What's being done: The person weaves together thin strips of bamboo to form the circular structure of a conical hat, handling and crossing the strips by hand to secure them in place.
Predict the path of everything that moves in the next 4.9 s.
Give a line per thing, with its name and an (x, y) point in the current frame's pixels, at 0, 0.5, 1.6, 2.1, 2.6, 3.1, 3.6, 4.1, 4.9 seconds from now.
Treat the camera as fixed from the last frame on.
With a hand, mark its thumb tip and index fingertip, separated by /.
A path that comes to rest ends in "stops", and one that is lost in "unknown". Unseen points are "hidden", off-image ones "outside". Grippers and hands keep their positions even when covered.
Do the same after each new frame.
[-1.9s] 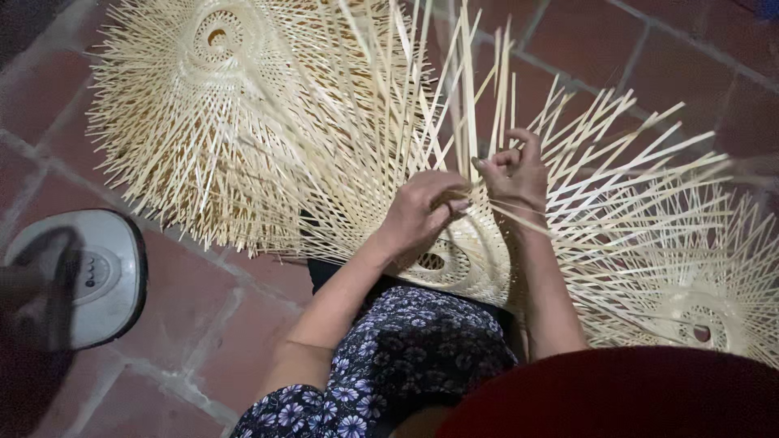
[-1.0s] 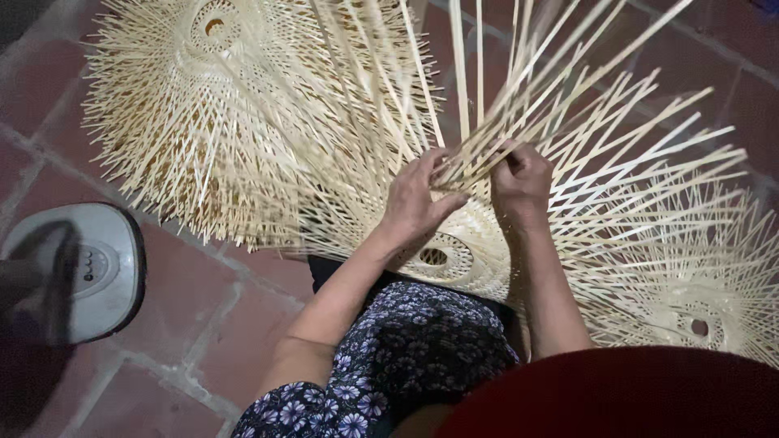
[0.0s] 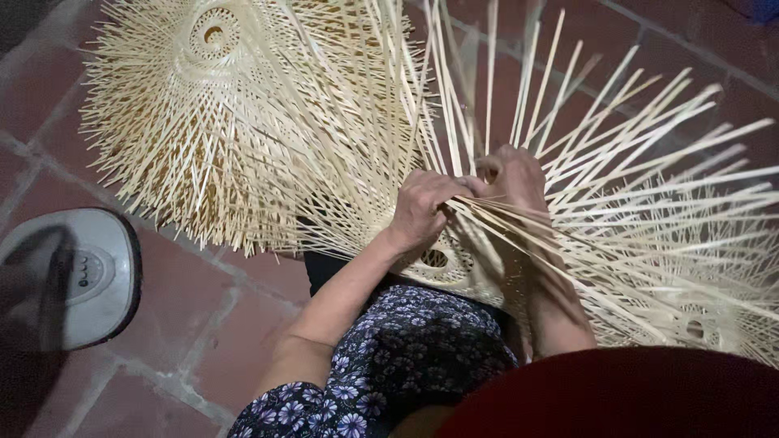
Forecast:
left hand: (476, 201)/(470, 198) (472, 192)/(466, 192) (459, 189)/(453, 188) (468, 196)/(464, 189) (481, 206)/(472, 200) (458, 190)/(441, 188) (467, 191)/(461, 184) (452, 182)/(445, 166) (447, 190)/(442, 155)
right hand: (464, 184)/(481, 165) (482, 162)/(478, 162) (508, 185)/(495, 174) (483, 158)/(490, 143) (462, 182)/(472, 161) (494, 159)/(493, 145) (478, 162)/(480, 144) (477, 158)/(478, 158) (476, 161)/(478, 157)

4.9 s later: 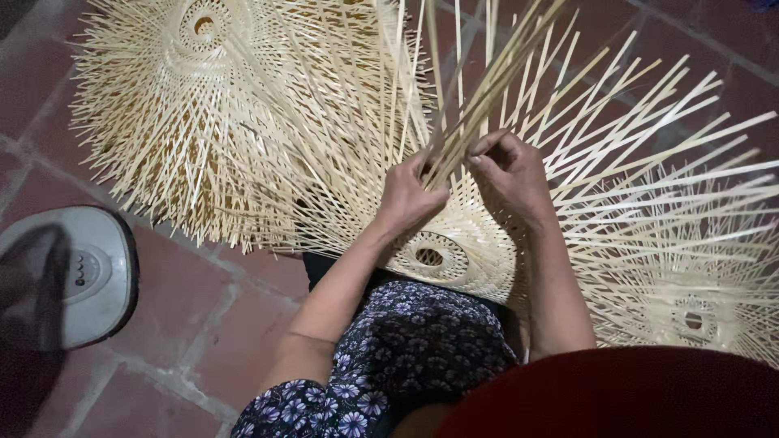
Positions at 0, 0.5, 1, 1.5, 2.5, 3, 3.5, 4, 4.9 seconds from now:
woven bamboo hat frame with long loose strips: (454, 234) (456, 235) (457, 238) (453, 235) (460, 234) (457, 234) (458, 232) (506, 140) (448, 238)
left hand: (444, 187)/(438, 152) (462, 189)/(457, 185) (456, 193)/(448, 193) (458, 183)/(450, 172) (469, 194)/(463, 188) (456, 189)/(446, 181) (436, 174)/(425, 167) (454, 103)/(465, 111) (460, 202)/(457, 185)
right hand: (473, 158)/(475, 154) (455, 165)/(457, 153) (453, 167)/(456, 165) (528, 193)/(490, 185) (458, 179)/(467, 174) (474, 161)/(474, 154) (496, 152)/(491, 142) (612, 68)/(624, 42) (493, 161)/(493, 162)

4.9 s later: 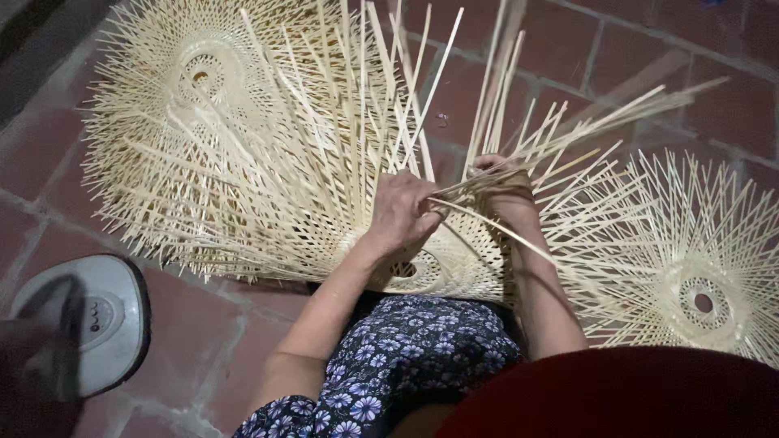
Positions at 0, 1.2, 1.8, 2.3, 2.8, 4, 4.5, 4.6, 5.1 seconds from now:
left hand: (446, 209)/(441, 194) (438, 203)/(436, 192) (448, 213)/(445, 206) (446, 201)/(445, 203) (440, 205)/(435, 198) (445, 201)/(446, 203) (439, 204)/(433, 192) (444, 204)/(431, 197) (443, 212)/(434, 209)
right hand: (475, 166)/(474, 167) (478, 191)/(472, 194) (463, 167)/(468, 165) (454, 190)/(454, 178) (473, 178)/(466, 170) (434, 188)/(436, 180) (479, 212)/(465, 203) (486, 194)/(468, 194) (450, 174)/(454, 174)

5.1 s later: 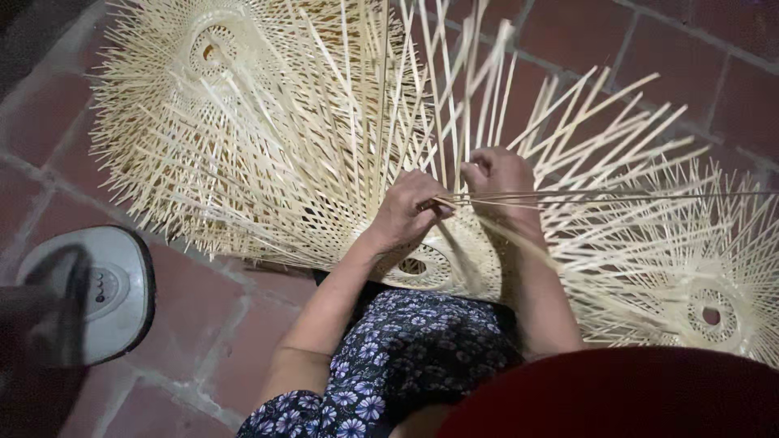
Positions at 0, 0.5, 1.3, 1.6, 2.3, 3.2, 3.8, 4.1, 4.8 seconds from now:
left hand: (456, 208)/(447, 204) (451, 198)/(449, 197) (436, 191)/(412, 164) (451, 208)/(429, 168) (459, 200)/(457, 201) (455, 201)/(449, 202) (461, 208)/(452, 204) (442, 199)/(438, 198) (440, 198)/(438, 197)
right hand: (466, 168)/(470, 169) (452, 184)/(456, 182) (474, 171)/(469, 167) (481, 174)/(476, 168) (443, 181)/(450, 161) (460, 174)/(465, 170) (444, 179)/(454, 162) (475, 195)/(472, 185) (458, 164)/(460, 159)

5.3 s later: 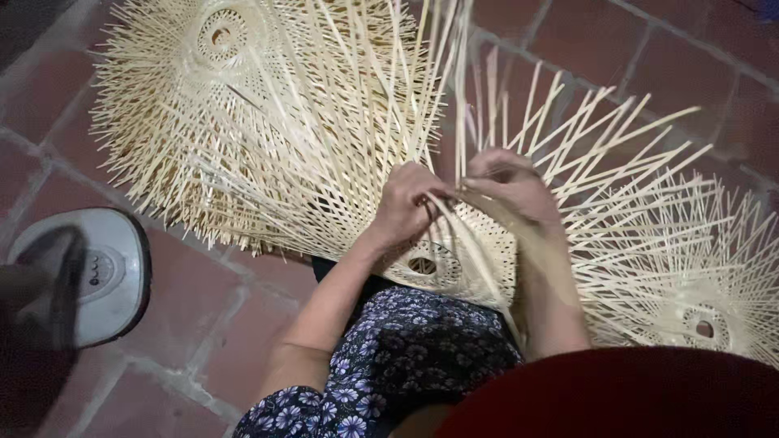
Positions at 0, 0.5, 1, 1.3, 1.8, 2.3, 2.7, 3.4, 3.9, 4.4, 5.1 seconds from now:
left hand: (460, 196)/(455, 194) (459, 195)/(455, 184) (441, 190)/(417, 162) (445, 200)/(436, 179) (448, 207)/(440, 186) (448, 215)/(446, 188) (460, 196)/(461, 196) (460, 194)/(460, 195) (472, 210)/(467, 205) (448, 198)/(444, 191) (462, 198)/(456, 201)
right hand: (469, 186)/(472, 188) (478, 171)/(485, 147) (485, 169)/(482, 172) (491, 167)/(484, 175) (484, 172)/(488, 171) (491, 162)/(494, 160) (453, 189)/(462, 170) (467, 166)/(476, 139) (446, 186)/(451, 168) (485, 170)/(474, 156) (448, 177)/(451, 162)

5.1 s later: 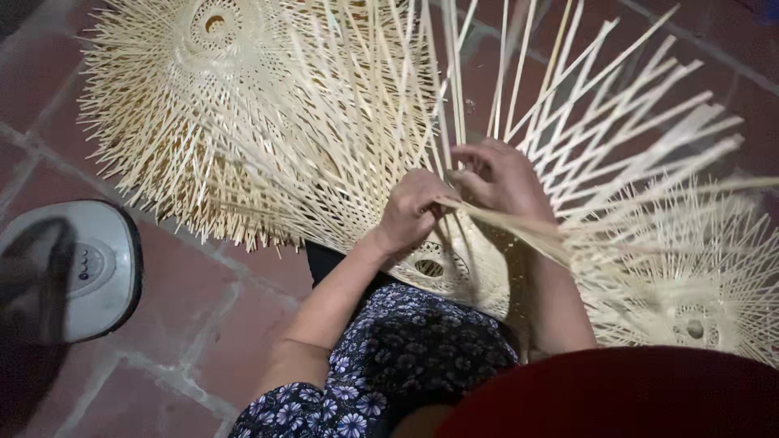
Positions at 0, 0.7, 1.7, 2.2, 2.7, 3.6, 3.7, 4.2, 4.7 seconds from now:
woven bamboo hat frame with long loose strips: (454, 246) (455, 246) (456, 246) (465, 264) (460, 271) (449, 280) (449, 283) (469, 268) (467, 245)
left hand: (464, 198)/(457, 201) (457, 187)/(448, 175) (453, 205)/(445, 183) (435, 211)/(444, 196) (416, 212)/(420, 192) (420, 200)/(420, 190) (422, 199)/(421, 189) (429, 202)/(426, 187) (463, 195)/(457, 187)
right hand: (450, 177)/(454, 161) (475, 164)/(482, 148) (473, 161)/(478, 161) (447, 187)/(453, 181) (465, 177)/(466, 153) (414, 205)/(422, 185) (415, 203)/(418, 194) (469, 171)/(474, 168) (464, 168)/(465, 159)

